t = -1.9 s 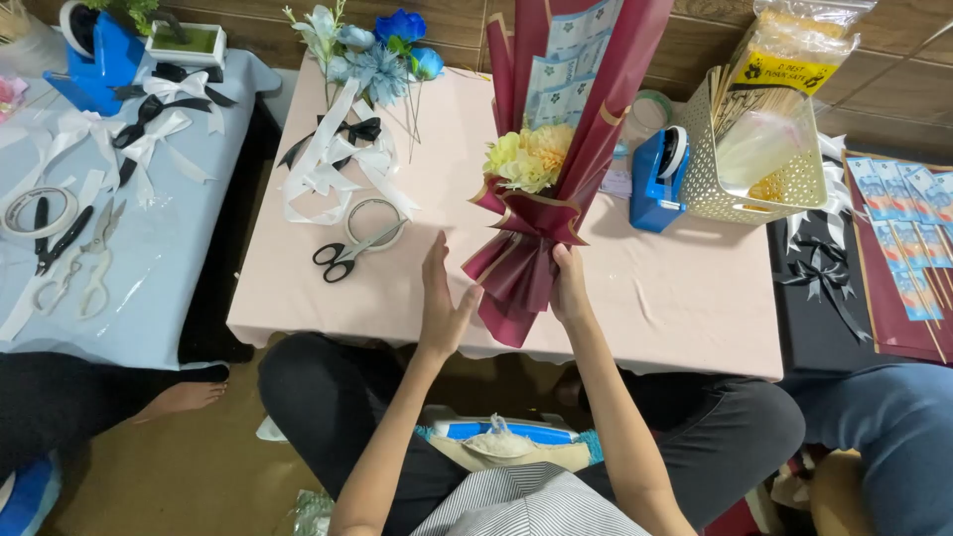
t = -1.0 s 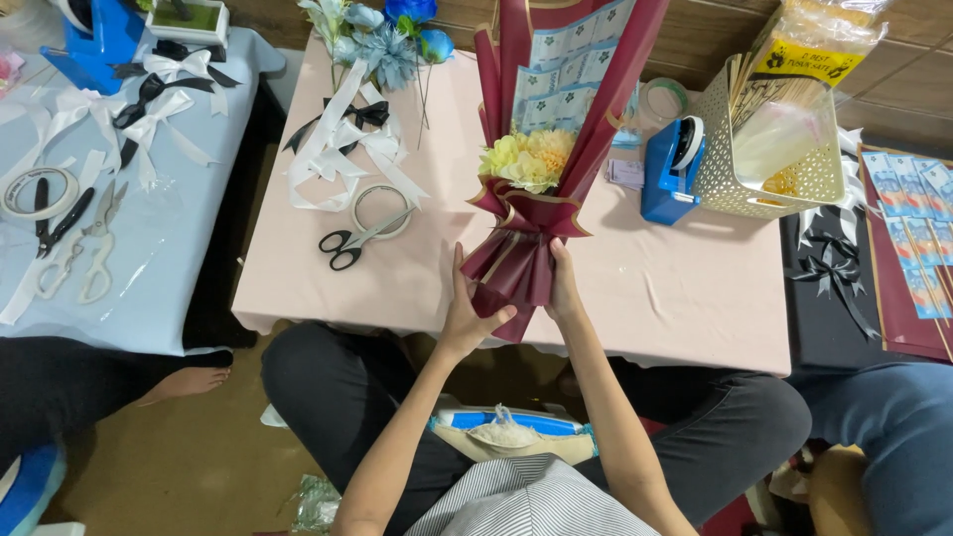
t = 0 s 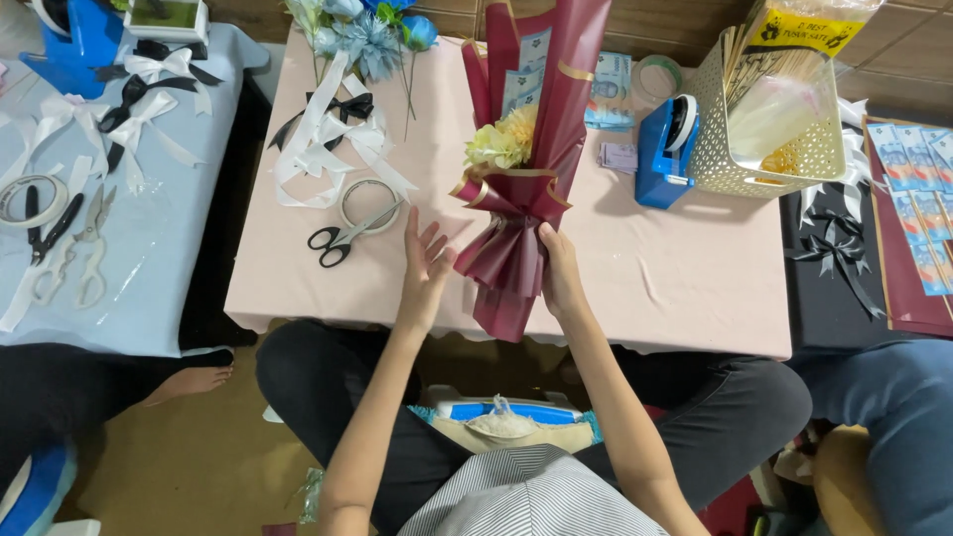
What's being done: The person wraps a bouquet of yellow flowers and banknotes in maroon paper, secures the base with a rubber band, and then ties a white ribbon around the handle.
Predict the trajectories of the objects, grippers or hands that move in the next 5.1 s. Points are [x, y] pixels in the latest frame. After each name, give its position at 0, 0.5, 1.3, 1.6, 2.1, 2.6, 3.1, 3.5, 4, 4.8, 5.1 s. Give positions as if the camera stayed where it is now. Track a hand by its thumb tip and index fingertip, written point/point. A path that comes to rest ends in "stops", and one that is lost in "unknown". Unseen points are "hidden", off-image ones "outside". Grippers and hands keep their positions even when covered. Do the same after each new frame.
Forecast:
maroon-wrapped bouquet of yellow flowers and banknotes: [529, 152] [494, 158] [465, 160] [461, 156] [458, 152] [455, 150] [458, 153] [458, 153] [465, 154] [471, 166] [468, 163]
strip of clear tape: hidden hidden hidden hidden hidden hidden [685, 190] [686, 197] [663, 220] [494, 249] [493, 248]
left hand: [452, 250]/[407, 210] [516, 244]/[498, 215] [494, 241]/[482, 214] [485, 244]/[478, 222] [492, 238]/[480, 213] [491, 236]/[477, 210] [489, 237]/[473, 212] [491, 240]/[475, 214] [494, 245]/[481, 220] stops
right hand: [540, 221]/[525, 221] [505, 236]/[510, 209] [494, 231]/[498, 207] [640, 207]/[625, 191] [681, 157]/[680, 168] [690, 168]/[688, 172] [676, 200]/[674, 209] [679, 196]/[684, 200] [659, 222]/[661, 222] [497, 259]/[499, 256] [495, 256]/[503, 253]

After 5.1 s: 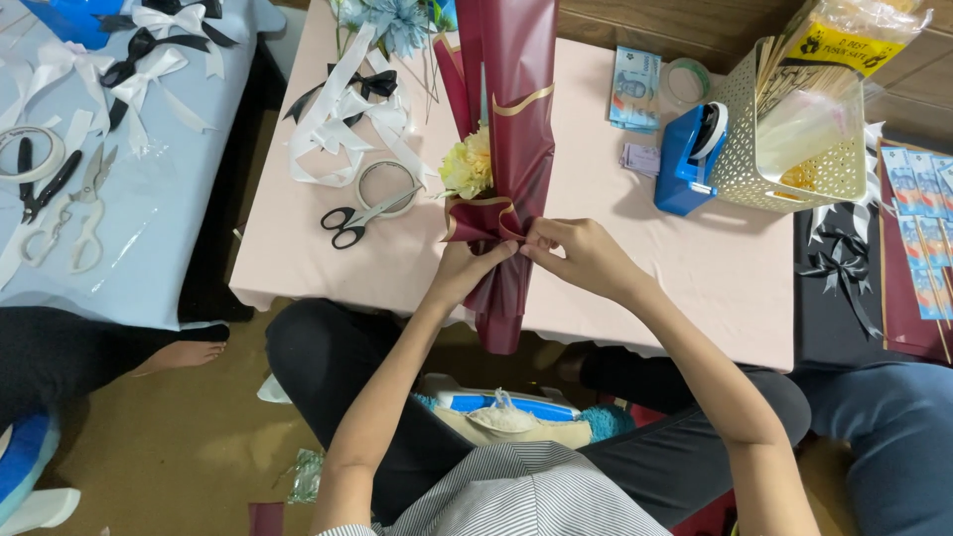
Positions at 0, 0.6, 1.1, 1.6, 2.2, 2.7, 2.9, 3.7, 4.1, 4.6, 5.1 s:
maroon-wrapped bouquet of yellow flowers and banknotes: [503, 155] [504, 154] [507, 151] [505, 151] [495, 149] [482, 146] [475, 147] [465, 152] [472, 151] [479, 151] [472, 156]
left hand: [530, 245]/[502, 218] [521, 247]/[486, 212] [524, 254]/[494, 209] [522, 246]/[486, 209] [515, 239]/[486, 208] [511, 244]/[486, 209] [507, 247]/[484, 211] [501, 257]/[494, 232] [513, 252]/[505, 243] [529, 250]/[519, 236] [513, 266]/[503, 245]
right hand: [525, 253]/[532, 251] [519, 249]/[533, 251] [522, 247]/[536, 251] [520, 247]/[529, 248] [527, 247]/[524, 241] [525, 244]/[532, 218] [522, 243]/[531, 217] [518, 246]/[527, 220] [519, 251]/[541, 237] [525, 250]/[541, 241] [541, 272]/[537, 240]

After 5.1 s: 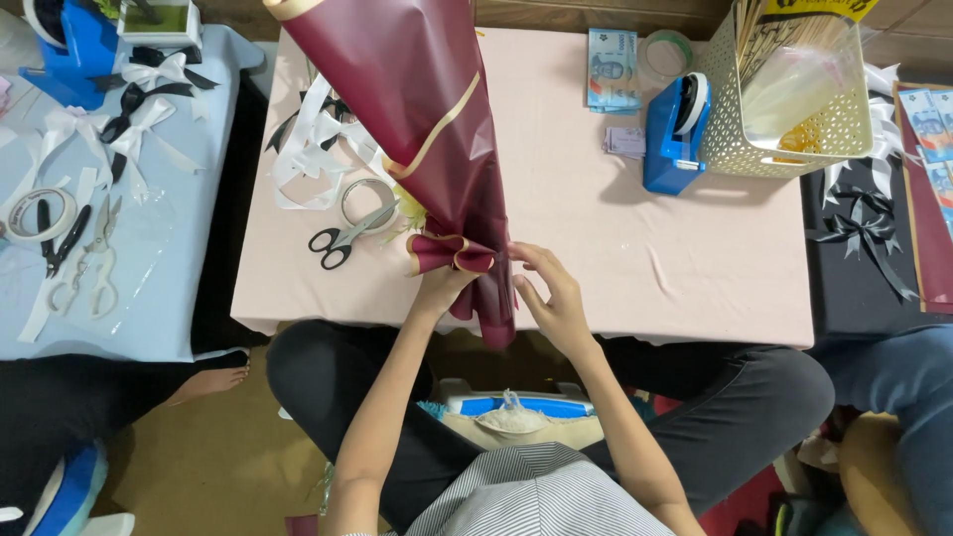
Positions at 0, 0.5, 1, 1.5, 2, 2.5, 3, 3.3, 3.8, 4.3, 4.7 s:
maroon-wrapped bouquet of yellow flowers and banknotes: [441, 164] [487, 167] [512, 167] [532, 163] [529, 160] [524, 161] stops
left hand: [495, 268]/[485, 248] [518, 265]/[426, 199] [507, 244]/[449, 196] [503, 234]/[482, 191] [543, 276]/[542, 252] [526, 297]/[538, 265] [524, 295]/[536, 266] [544, 248]/[541, 222] [527, 252]/[531, 223] [524, 254]/[531, 229] [523, 254]/[533, 213]
right hand: [514, 273]/[506, 242] [505, 275]/[519, 222] [543, 250]/[543, 250] [588, 233]/[601, 194] [574, 197]/[579, 194] [569, 191]/[575, 194] [606, 189]/[602, 184] [563, 199]/[561, 191] [562, 203]/[569, 199] [555, 198]/[558, 195] [546, 198]/[550, 197]

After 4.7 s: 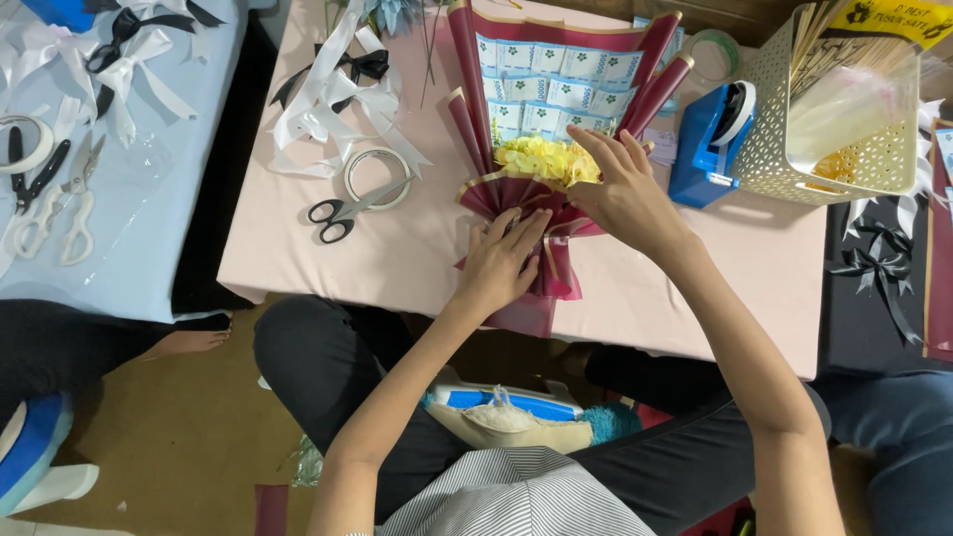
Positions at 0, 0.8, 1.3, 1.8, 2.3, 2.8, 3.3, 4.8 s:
left hand: [533, 257]/[550, 216] [537, 259]/[540, 212] [536, 259]/[537, 210] [565, 237]/[575, 222] [571, 220]/[571, 206] [562, 214]/[557, 203] [557, 227]/[558, 202] [532, 217]/[534, 195]
right hand: [567, 202]/[571, 201] [565, 197]/[566, 183] [569, 197]/[574, 188] [581, 194]/[577, 188] [581, 197]/[578, 191] [582, 196]/[577, 189] [637, 230]/[632, 212] [577, 229]/[575, 215]

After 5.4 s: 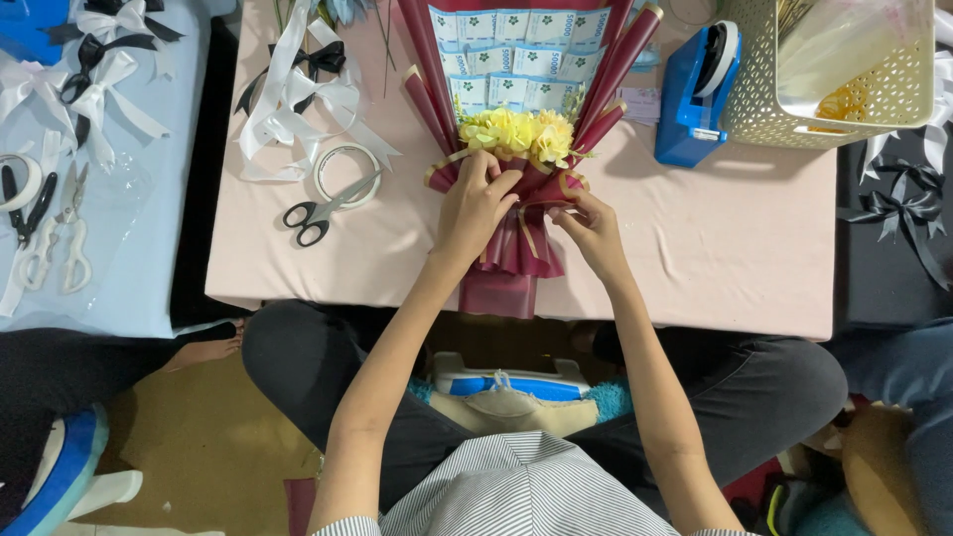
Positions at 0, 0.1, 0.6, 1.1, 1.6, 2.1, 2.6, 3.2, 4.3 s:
left hand: [512, 199]/[510, 183] [513, 198]/[513, 183] [493, 215]/[478, 168] [498, 238]/[504, 230] [503, 250]/[501, 237] stops
right hand: [546, 213]/[548, 193] [544, 213]/[545, 196] [563, 211]/[564, 200] [522, 222]/[516, 213] [517, 222]/[519, 215] [529, 221]/[527, 222] [527, 218]/[521, 224] [514, 213]/[522, 215] [514, 212]/[520, 220]

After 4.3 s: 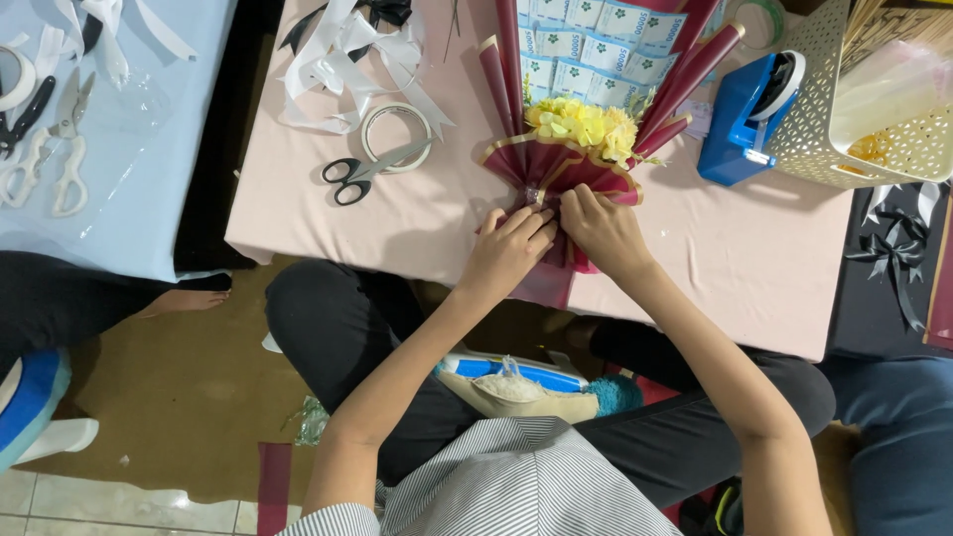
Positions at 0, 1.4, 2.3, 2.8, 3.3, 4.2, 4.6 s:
left hand: [556, 239]/[555, 229] [552, 243]/[552, 232] [552, 243]/[549, 234] [542, 236]/[548, 231] [542, 238]/[540, 236] [545, 242]/[540, 235] [552, 232]/[573, 218]
right hand: [571, 204]/[576, 214] [571, 215]/[574, 220] [565, 215]/[568, 216] [562, 214]/[566, 215] [559, 218]/[563, 218] [590, 230]/[564, 207] [665, 252]/[641, 230]

